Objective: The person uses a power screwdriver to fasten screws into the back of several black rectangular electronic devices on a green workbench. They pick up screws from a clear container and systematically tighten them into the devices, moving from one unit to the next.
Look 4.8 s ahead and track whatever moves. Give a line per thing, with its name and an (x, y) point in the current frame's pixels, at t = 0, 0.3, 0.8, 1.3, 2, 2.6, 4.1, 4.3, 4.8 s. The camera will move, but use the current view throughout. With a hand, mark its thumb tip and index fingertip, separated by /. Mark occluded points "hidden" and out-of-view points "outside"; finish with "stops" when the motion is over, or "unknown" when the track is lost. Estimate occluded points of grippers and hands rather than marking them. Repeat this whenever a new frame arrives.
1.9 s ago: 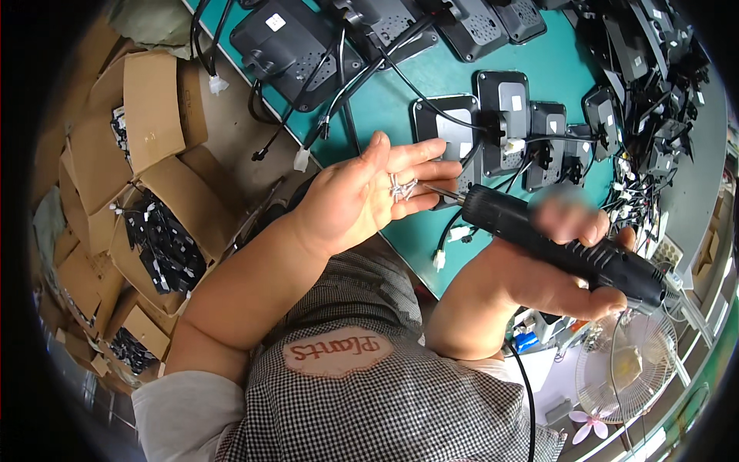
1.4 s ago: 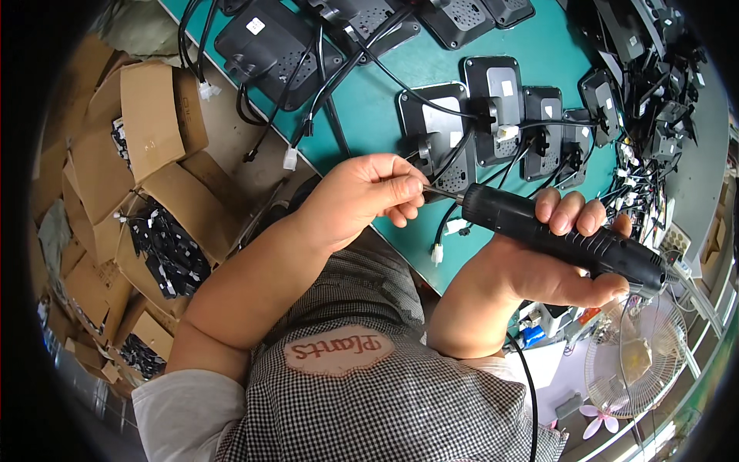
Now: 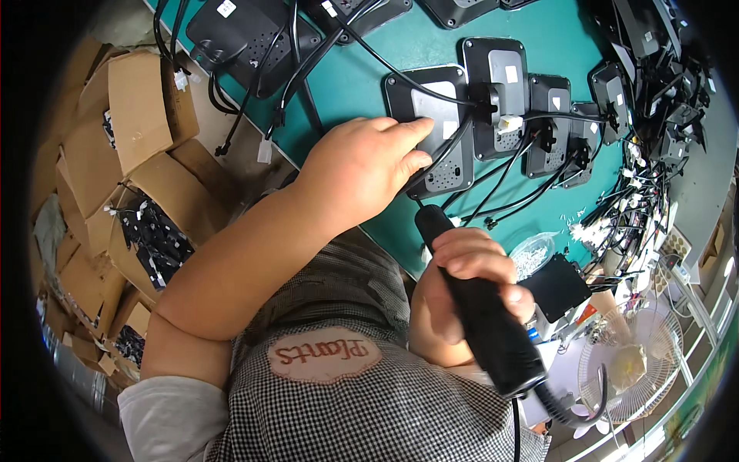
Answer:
black power screwdriver: (483, 306) (487, 311) (572, 381) (570, 390) (567, 376) stops
black rectangular device with cables: (431, 129) (435, 131) (443, 162) stops
black rectangular device with cables: (495, 98) (495, 98) (495, 98) (495, 98) (495, 98) (495, 98) (502, 113) (500, 111) (535, 138)
black rectangular device with cables: (547, 125) (547, 125) (547, 125) (547, 125) (547, 125) (539, 99) (509, 89) (507, 87) (546, 115)
black rectangular device with cables: (581, 144) (581, 144) (581, 144) (581, 144) (581, 144) (575, 158) (554, 108) (549, 101) (590, 128)
black rectangular device with cables: (610, 102) (610, 102) (610, 102) (610, 102) (602, 93) (601, 146) (584, 91) (579, 81) (616, 118)
left hand: (422, 156)/(428, 122) (423, 155)/(428, 123) (516, 229)/(507, 232) (543, 273)/(536, 251) (586, 101)/(576, 84) (550, 174)/(559, 120) (464, 126)/(431, 69) (463, 126)/(441, 72) (542, 110)/(520, 75)
right hand: (438, 348)/(523, 290) (425, 330)/(516, 288) (564, 419)/(601, 375) (567, 415)/(590, 386) (563, 392)/(579, 367) (564, 392)/(581, 364) (569, 392)/(590, 358) (570, 392)/(592, 357) (573, 389)/(594, 353)

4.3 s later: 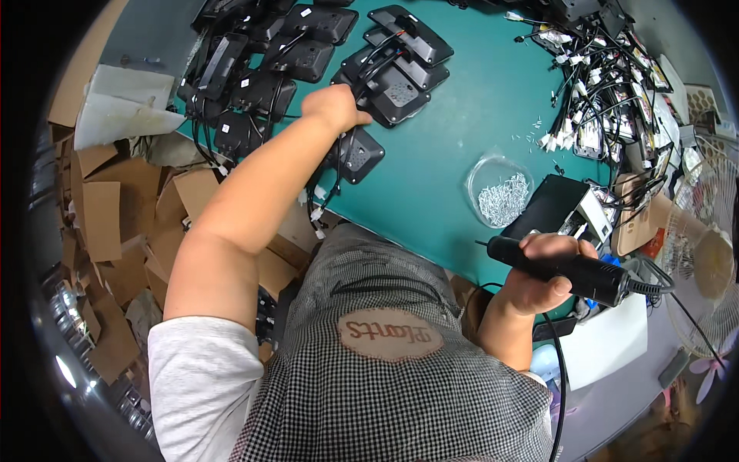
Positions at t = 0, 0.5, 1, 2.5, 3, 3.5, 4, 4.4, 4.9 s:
black power screwdriver: (558, 270) (559, 266) (559, 257) (387, 39) (415, 95) (556, 169) (560, 154) (541, 129) (514, 125)
black rectangular device with cables: (352, 151) (352, 151) (335, 156) (242, 346) hidden hidden hidden hidden hidden
black rectangular device with cables: (387, 97) (360, 96) (357, 137) hidden hidden hidden hidden hidden hidden
black rectangular device with cables: (390, 80) (377, 78) (362, 122) hidden hidden hidden hidden hidden hidden
black rectangular device with cables: (411, 65) (387, 59) (366, 106) hidden hidden hidden hidden hidden hidden
black rectangular device with cables: (411, 36) (388, 38) (363, 75) hidden hidden hidden hidden hidden hidden
black rectangular device with cables: (298, 59) (298, 59) (298, 59) (298, 59) (298, 59) (298, 59) (310, 60) (405, 90) (405, 90)
black rectangular device with cables: (263, 92) (263, 92) (263, 92) (263, 92) (263, 92) (263, 92) (284, 97) (320, 103) (320, 103)
black rectangular device with cables: (242, 135) (242, 135) (242, 135) (242, 135) (242, 135) (242, 135) (242, 135) (242, 135) (275, 133)
black rectangular device casing: hidden hidden hidden hidden hidden (201, 65) (222, 65) (226, 76) (254, 78)
left hand: (365, 122)/(338, 102) (331, 85)/(323, 80) (326, 177)/(309, 163) (215, 345)/(221, 349) (189, 249)/(188, 242) (252, 129)/(240, 87) (288, 111)/(285, 69) (277, 128)/(266, 86) (285, 157)/(282, 127)
right hand: (564, 292)/(590, 239) (569, 287)/(590, 233) (572, 280)/(590, 218) outside (431, 29)/(447, 29) (604, 167)/(598, 133) (592, 143)/(585, 125) (568, 111)/(565, 95) (544, 104)/(544, 89)

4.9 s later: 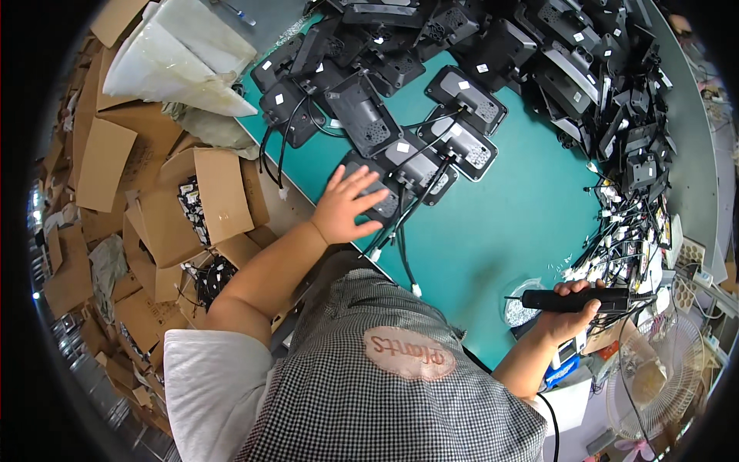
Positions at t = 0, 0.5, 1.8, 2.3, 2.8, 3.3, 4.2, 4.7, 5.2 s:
black power screwdriver: (575, 300) (574, 303) (573, 284) (530, 243) (534, 241) (545, 253) (581, 372) (580, 389) (583, 388)
black rectangular device with cables: (466, 99) (466, 99) (534, 183) (532, 183) (535, 182) stops
black rectangular device with cables: (367, 188) (417, 210) (395, 209) stops
black rectangular device casing: (363, 113) (389, 122) stops
left hand: (378, 224)/(386, 194) (423, 209)/(425, 170) (516, 191)/(543, 173) (515, 194)/(542, 195) (515, 189)/(545, 196) (515, 186)/(547, 192) (532, 227)/(567, 231) (510, 308)/(517, 304) (530, 296)/(523, 291)
right hand: (598, 305)/(600, 281) (594, 309)/(596, 285) (588, 284)/(583, 267) (545, 233)/(534, 221) (550, 231)/(540, 221) (556, 244)/(551, 232) (587, 395)/(606, 364) (582, 410)/(598, 377) (586, 402)/(599, 374)

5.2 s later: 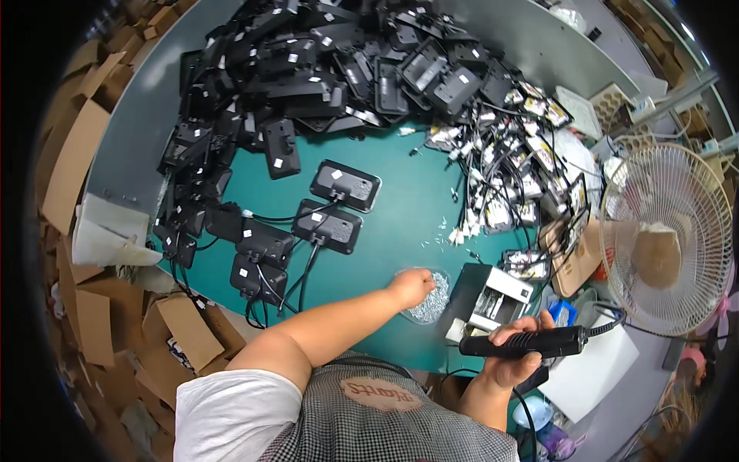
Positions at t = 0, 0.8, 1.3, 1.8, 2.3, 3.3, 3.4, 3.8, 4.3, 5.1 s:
black power screwdriver: (523, 343) (519, 331) (476, 233) (367, 198) (373, 191) (401, 166) (401, 165) (402, 164) (387, 159) (404, 160)
handful of small silver screws: hidden (420, 290) (356, 279) hidden hidden hidden hidden hidden hidden hidden
left hand: (435, 285)/(428, 285) (424, 273)/(436, 277) (355, 253)/(364, 259) (299, 232)/(307, 240) (318, 217)/(323, 224) (340, 199)/(342, 190) (341, 199)/(342, 189) (341, 198)/(342, 190) (341, 198)/(343, 191) (338, 193)/(341, 188)
right hand: (536, 359)/(546, 311) (546, 343)/(551, 293) (532, 237)/(518, 190) (413, 188)/(370, 148) (415, 189)/(388, 141) (402, 172)/(422, 144) (400, 171)/(423, 145) (401, 170)/(423, 143) (381, 172)/(398, 143) (399, 159)/(418, 146)

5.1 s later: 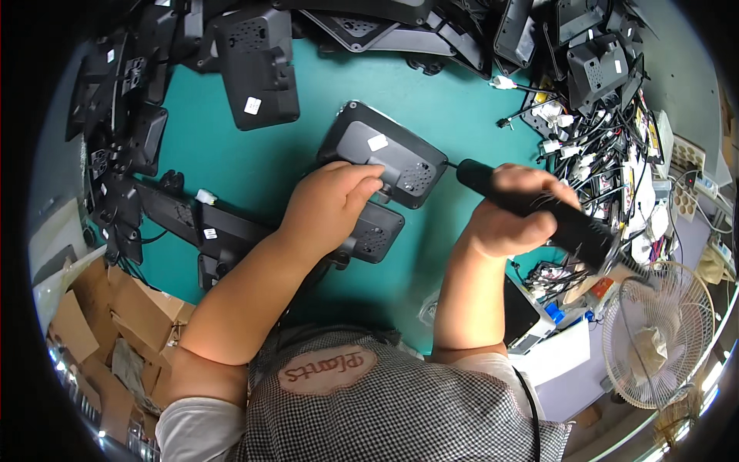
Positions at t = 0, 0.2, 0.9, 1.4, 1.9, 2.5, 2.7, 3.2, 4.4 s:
black power screwdriver: (538, 216) (559, 247) (542, 266) (547, 282) (549, 292) (505, 281) (493, 279) (486, 281) (493, 284)
left hand: (373, 180)/(377, 164) (335, 147)/(380, 160) (383, 196)/(398, 207) (407, 209)/(407, 226) (416, 224)/(417, 239) (377, 172)/(380, 156) (379, 172)/(382, 156) (383, 177)/(388, 151) (384, 177)/(389, 151)
right hand: (544, 233)/(560, 185) (603, 314)/(618, 231) (598, 341)/(618, 239) (597, 351)/(618, 261) (600, 358)/(622, 273) (507, 334)/(539, 259) (485, 333)/(520, 255) (476, 350)/(517, 265) (494, 350)/(528, 271)

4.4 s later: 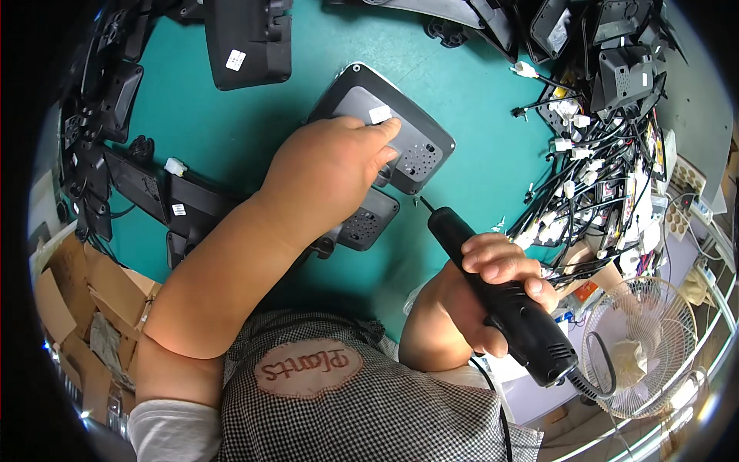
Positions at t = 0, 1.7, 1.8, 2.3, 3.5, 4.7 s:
black power screwdriver: (502, 295) (541, 327) (541, 327) (523, 321) (546, 293) (558, 258)
left hand: (382, 154)/(391, 125) (407, 255)/(401, 263) (409, 257)/(401, 265) (385, 182)/(388, 150) (325, 131)/(384, 149) (367, 171)/(376, 185)
right hand: (496, 367)/(544, 285) (577, 381)/(602, 320) (578, 380)/(601, 319) (534, 391)/(572, 316) (589, 368)/(621, 286) (621, 342)/(652, 234)

